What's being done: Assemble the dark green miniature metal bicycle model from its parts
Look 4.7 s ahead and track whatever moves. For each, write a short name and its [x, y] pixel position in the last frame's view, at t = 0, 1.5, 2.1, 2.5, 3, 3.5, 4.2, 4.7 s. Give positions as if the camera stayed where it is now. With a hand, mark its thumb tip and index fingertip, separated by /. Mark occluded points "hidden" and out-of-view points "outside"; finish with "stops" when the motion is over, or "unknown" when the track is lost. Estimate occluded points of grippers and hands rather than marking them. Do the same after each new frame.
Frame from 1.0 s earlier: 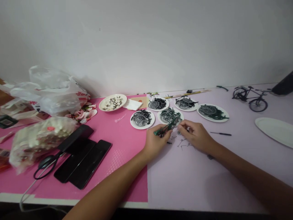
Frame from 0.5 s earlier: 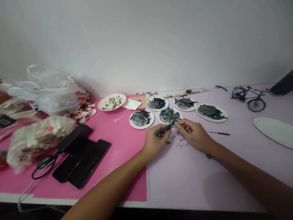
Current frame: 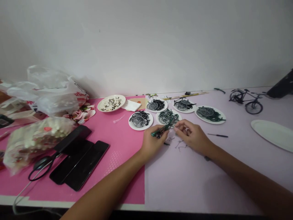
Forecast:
dark green miniature bicycle frame with wheel: [164, 128] [164, 128] [165, 129] [165, 130] [166, 130] [174, 132] [174, 134] [172, 138]
left hand: [168, 131]/[168, 130] [167, 131]/[168, 129] [169, 131]/[169, 130] [169, 132]/[169, 130] [169, 133]/[170, 129] [176, 145]/[176, 126] [170, 133]/[170, 122] [180, 136]/[173, 133]
right hand: [175, 130]/[176, 128] [174, 128]/[176, 134] [176, 126]/[179, 135] [175, 126]/[177, 133] [175, 127]/[176, 132] [179, 124]/[180, 128] [177, 123]/[176, 130] [174, 127]/[174, 135]

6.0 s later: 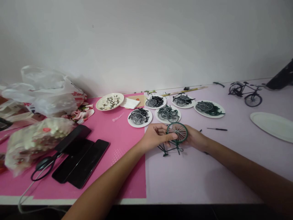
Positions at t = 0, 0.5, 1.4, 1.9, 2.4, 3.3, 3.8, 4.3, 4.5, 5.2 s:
dark green miniature bicycle frame with wheel: [173, 137] [174, 138] [172, 138] [174, 139] [174, 138] [174, 138] [161, 126] [150, 119] [149, 117] [152, 118]
left hand: [180, 138]/[170, 135] [181, 140]/[167, 136] [179, 138]/[165, 135] [180, 142]/[168, 136] [182, 141]/[169, 136] [182, 140]/[171, 136] [169, 121]/[164, 126] [157, 113]/[153, 116] [156, 114]/[152, 115] [159, 116]/[154, 114]
right hand: [174, 128]/[174, 134] [175, 131]/[183, 137] [175, 131]/[175, 134] [173, 131]/[181, 139] unknown

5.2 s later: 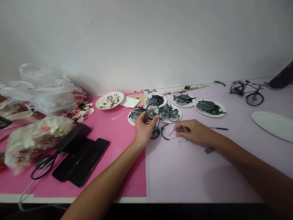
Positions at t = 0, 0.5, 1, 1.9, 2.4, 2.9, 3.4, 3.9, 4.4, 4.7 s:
dark green miniature bicycle frame with wheel: [152, 117] [152, 117] [152, 117] [166, 127] [169, 128] [167, 127] [167, 127] [168, 127] [170, 127] [170, 127]
left hand: [160, 115]/[155, 113] [160, 116]/[155, 116] [160, 116]/[155, 115] [176, 127]/[169, 123] [178, 131]/[173, 124] [174, 128]/[170, 122] [174, 128]/[170, 121] [174, 128]/[172, 123] [174, 128]/[174, 122] [174, 129]/[176, 120]
right hand: [177, 134]/[174, 133] [178, 131]/[175, 131] [183, 134]/[182, 135] [184, 120]/[177, 121] [178, 122]/[179, 118] [176, 123]/[177, 119] [176, 122]/[181, 118] [175, 124]/[177, 120] [173, 127]/[179, 119] [174, 127]/[180, 121]

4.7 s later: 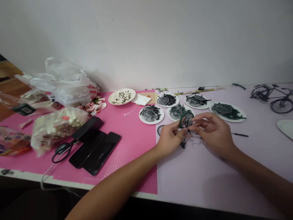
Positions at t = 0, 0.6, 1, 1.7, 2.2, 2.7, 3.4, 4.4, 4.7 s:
dark green miniature bicycle frame with wheel: [185, 127] [185, 126] [187, 127] [186, 127] [183, 131] [167, 110] [169, 114] [180, 128] [179, 127]
left hand: [189, 129]/[191, 121] [190, 130]/[191, 122] [190, 129]/[193, 120] [190, 128]/[192, 123] [192, 126]/[189, 125] [172, 106]/[169, 106] [173, 116]/[172, 110] [182, 131]/[183, 128] [184, 132]/[183, 128]
right hand: [190, 127]/[196, 121] [191, 127]/[196, 121] [192, 126]/[198, 121] [193, 126]/[198, 122] [192, 126]/[192, 124] [194, 123]/[193, 123] [197, 120]/[198, 111] [201, 142]/[201, 144] [203, 144]/[202, 144]

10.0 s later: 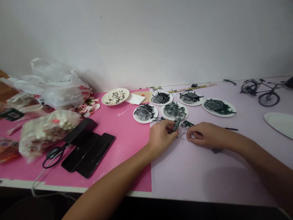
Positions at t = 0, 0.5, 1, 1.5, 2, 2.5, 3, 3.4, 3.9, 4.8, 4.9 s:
right hand: [191, 140]/[193, 142] [182, 125]/[182, 128] [180, 125]/[182, 127] [180, 124]/[179, 125] [181, 126]/[179, 125] [183, 126]/[181, 127] [182, 126]/[181, 126] [182, 125]/[183, 129] stops

